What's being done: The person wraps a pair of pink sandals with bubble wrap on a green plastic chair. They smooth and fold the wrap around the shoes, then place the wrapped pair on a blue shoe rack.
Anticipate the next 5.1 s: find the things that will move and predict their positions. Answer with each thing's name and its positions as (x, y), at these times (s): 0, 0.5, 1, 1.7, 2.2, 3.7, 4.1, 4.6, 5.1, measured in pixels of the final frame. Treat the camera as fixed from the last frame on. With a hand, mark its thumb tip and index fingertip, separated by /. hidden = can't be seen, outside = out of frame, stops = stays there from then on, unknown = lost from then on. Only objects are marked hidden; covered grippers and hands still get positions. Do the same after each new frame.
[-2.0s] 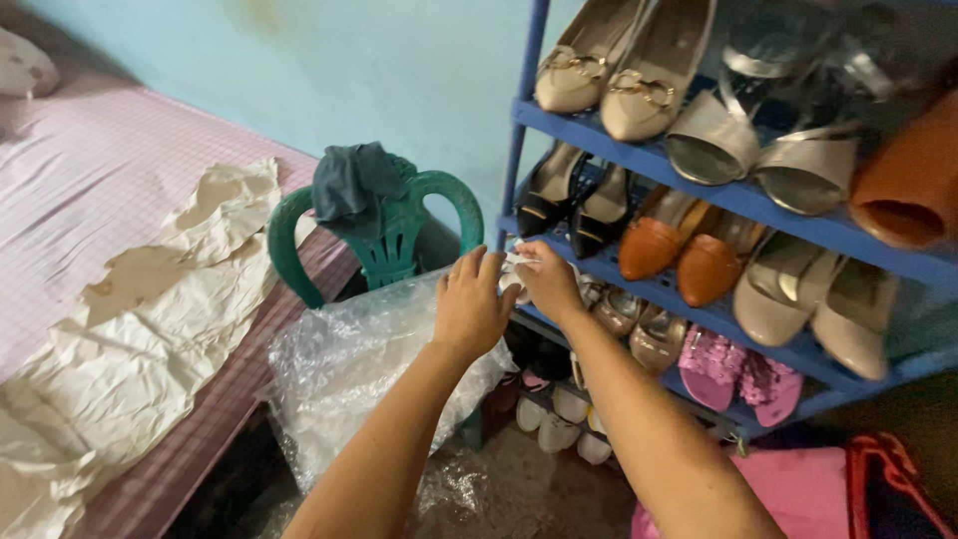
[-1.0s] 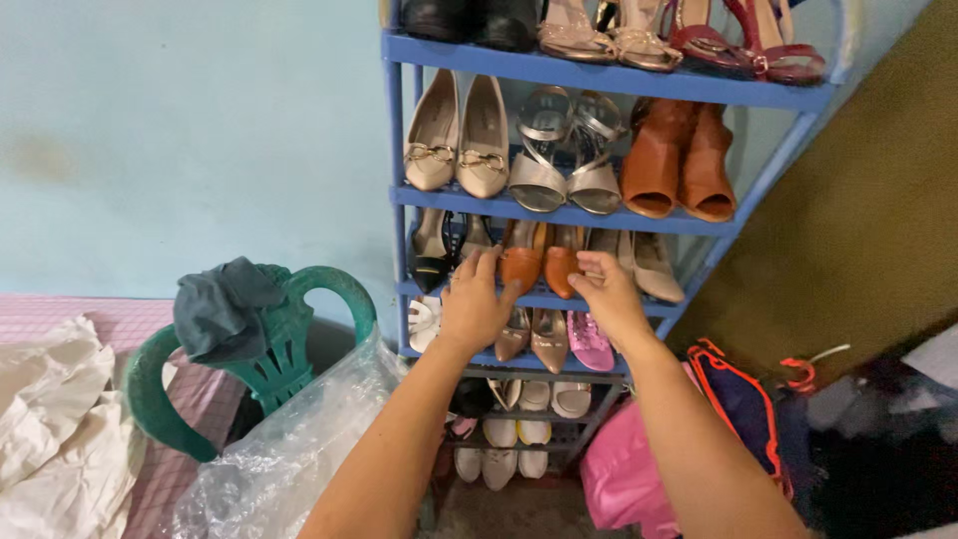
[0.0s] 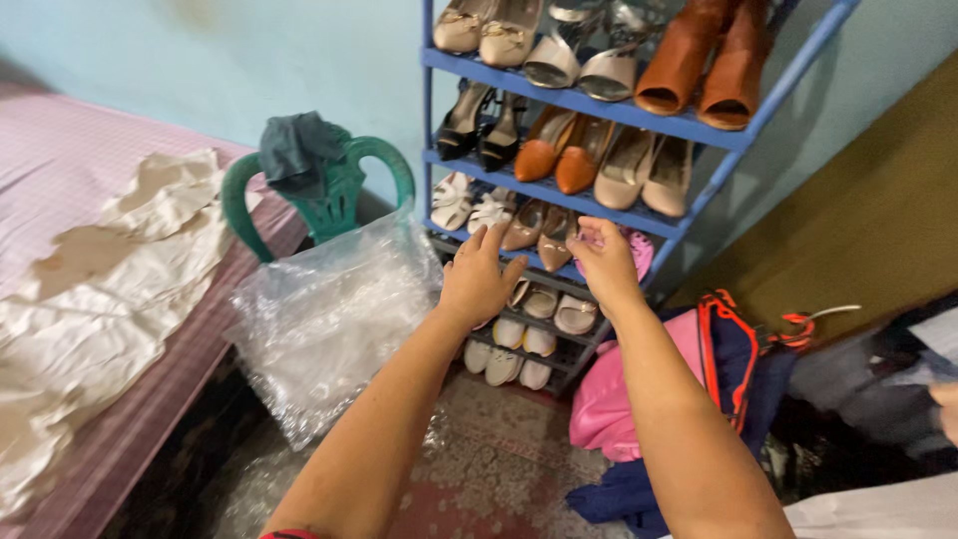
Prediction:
clear plastic bag: hidden hidden hidden (259, 462) (283, 478) (167, 337) (237, 316) (241, 273) (255, 197)
left hand: (524, 264)/(502, 224) (408, 314)/(382, 284) (292, 395)/(268, 377) (254, 508)/(239, 509) (255, 534)/(244, 535) outside outside/(66, 384) outside outside/(114, 234)
right hand: (569, 244)/(578, 224) (446, 283)/(453, 263) (323, 368)/(329, 349) (281, 485)/(280, 472) (290, 513)/(287, 485) (318, 246)/(312, 258) (383, 181)/(382, 190) (425, 166)/(408, 170) (433, 179)/(428, 187)

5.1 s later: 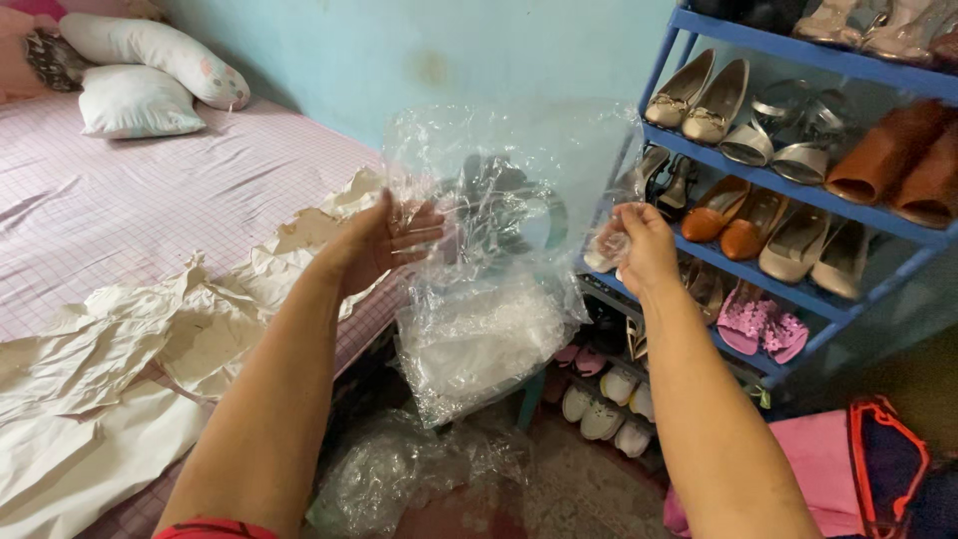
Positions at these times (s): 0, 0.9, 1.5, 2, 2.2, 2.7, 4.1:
clear plastic bag: (509, 195) (525, 232) (513, 266) (483, 259) (477, 278) (487, 302) (483, 340)
left hand: (392, 181)/(440, 199) (431, 251)/(434, 242) (430, 265)/(422, 275) (422, 280)/(425, 296) (416, 270)/(391, 268) (484, 315)/(467, 297) (476, 335)/(449, 328)
right hand: (627, 206)/(621, 211) (617, 266)/(620, 238) (607, 251)/(597, 255) (555, 264)/(551, 265) (548, 273)/(558, 266) (491, 308)/(504, 284) (462, 326)/(468, 314)

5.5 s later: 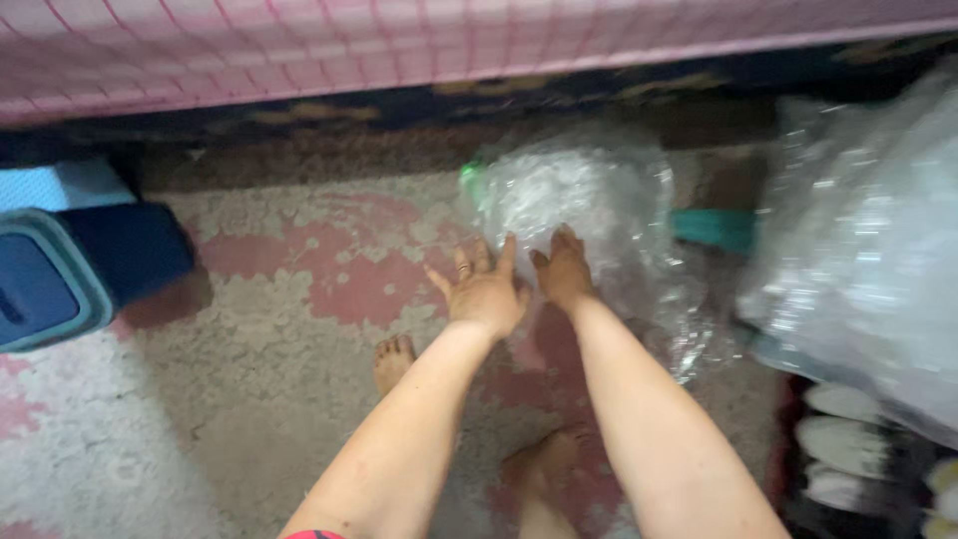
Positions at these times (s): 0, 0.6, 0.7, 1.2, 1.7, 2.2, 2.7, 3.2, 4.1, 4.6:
crinkled clear plastic bag: (576, 210) (890, 193) outside hidden hidden hidden hidden hidden hidden hidden
left hand: (527, 292)/(506, 234) (938, 154)/outside unknown
right hand: (534, 252)/(560, 228) outside unknown

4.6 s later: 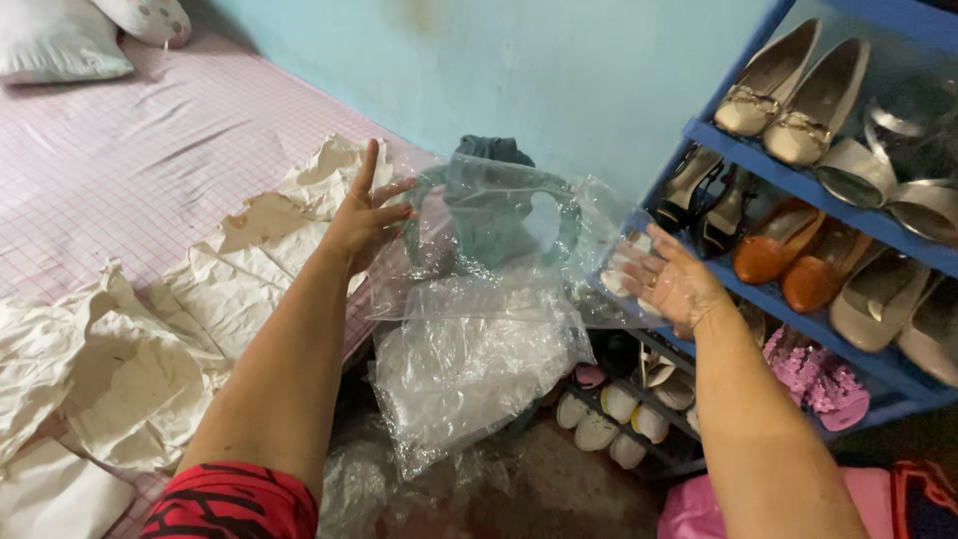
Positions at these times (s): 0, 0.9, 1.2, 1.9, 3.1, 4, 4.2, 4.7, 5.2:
crinkled clear plastic bag: (501, 247) (477, 293) (478, 308) (472, 324) (502, 407) stops
long clear plastic bag: hidden hidden hidden hidden (339, 464) (350, 453) (340, 458) (267, 488) (370, 372)
left hand: (405, 211)/(368, 143) (452, 323)/(428, 302) (471, 330)/(450, 309) (471, 341)/(443, 323) (348, 492)/(316, 481) (351, 487)/(322, 476) (344, 501)/(313, 494) (210, 481)/(196, 479) (286, 372)/(266, 321)
right hand: (659, 243)/(647, 226) (509, 286)/(512, 250) (471, 328)/(472, 295) (481, 328)/(484, 303) (349, 482)/(347, 466) (365, 469)/(368, 476) (366, 467)/(365, 467) (329, 416)/(321, 424) (415, 297)/(406, 306)

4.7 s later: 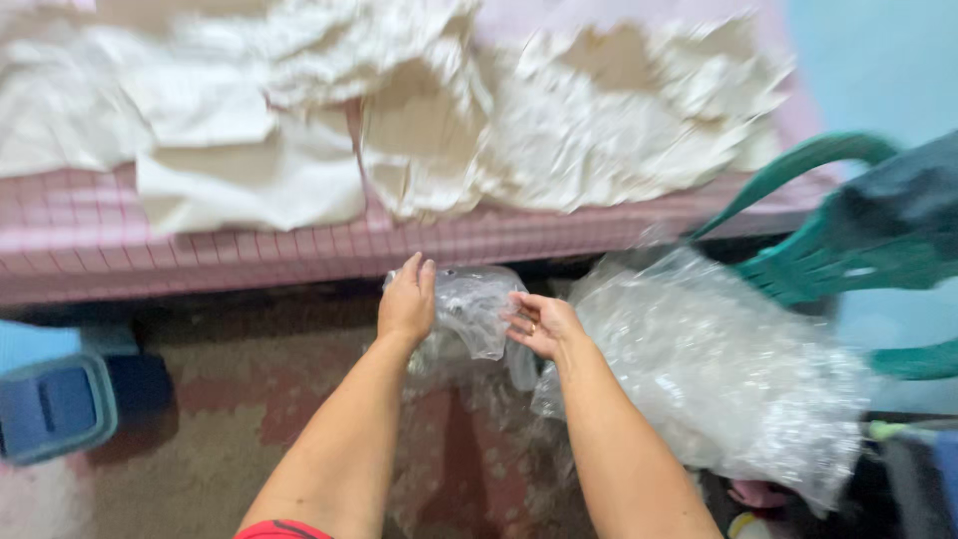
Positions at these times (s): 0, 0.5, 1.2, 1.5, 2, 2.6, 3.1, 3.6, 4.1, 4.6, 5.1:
long clear plastic bag: (472, 311) (706, 304) (942, 318) outside outside outside outside outside (813, 335) (679, 367) (706, 379)
left hand: (429, 262)/(417, 250) (645, 247)/(665, 179) outside outside outside (821, 259)/(791, 255) (950, 51)/(793, 114) (862, 296)/(779, 223) (640, 318)/(659, 268) (576, 385)/(583, 350) (673, 376)/(669, 326)
right hand: (524, 295)/(512, 294) (751, 278)/(729, 278) outside outside unknown

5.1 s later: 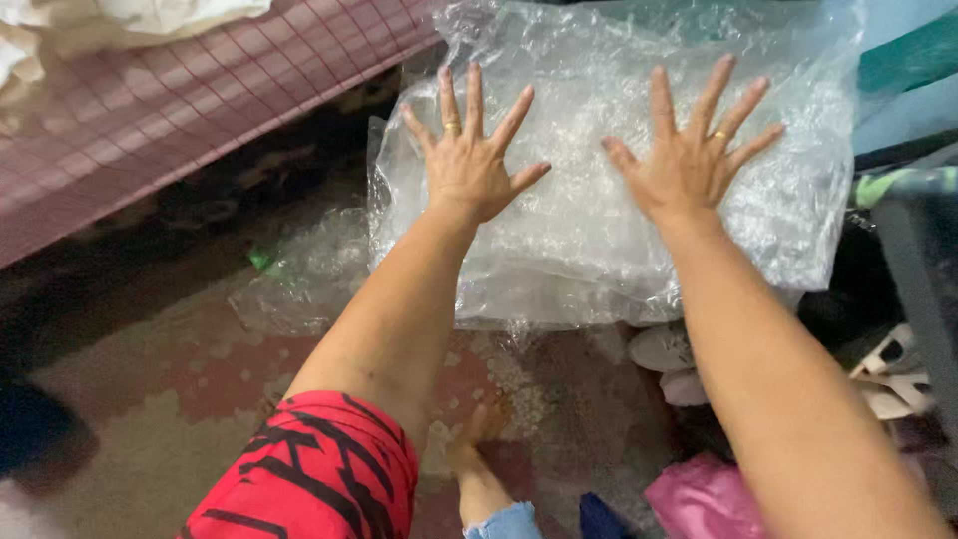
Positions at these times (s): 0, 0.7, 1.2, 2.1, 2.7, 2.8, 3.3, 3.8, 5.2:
long clear plastic bag: (621, 157) (610, 161) (564, 195) stops
frosted plastic bag: hidden hidden hidden (353, 243) (351, 247) (332, 254) (106, 270) hidden hidden
left hand: (548, 168)/(528, 90) (546, 164)/(520, 90) (431, 183)/(409, 136) (292, 287)/(285, 262) (287, 278)/(279, 255) (282, 283)/(274, 260) (73, 220)/(12, 111) unknown
right hand: (604, 143)/(660, 66) (625, 139)/(667, 87) (454, 98)/(452, 67) (356, 220)/(368, 211) (372, 224)/(389, 195) (358, 233)/(367, 217) (121, 277)/(105, 248) unknown

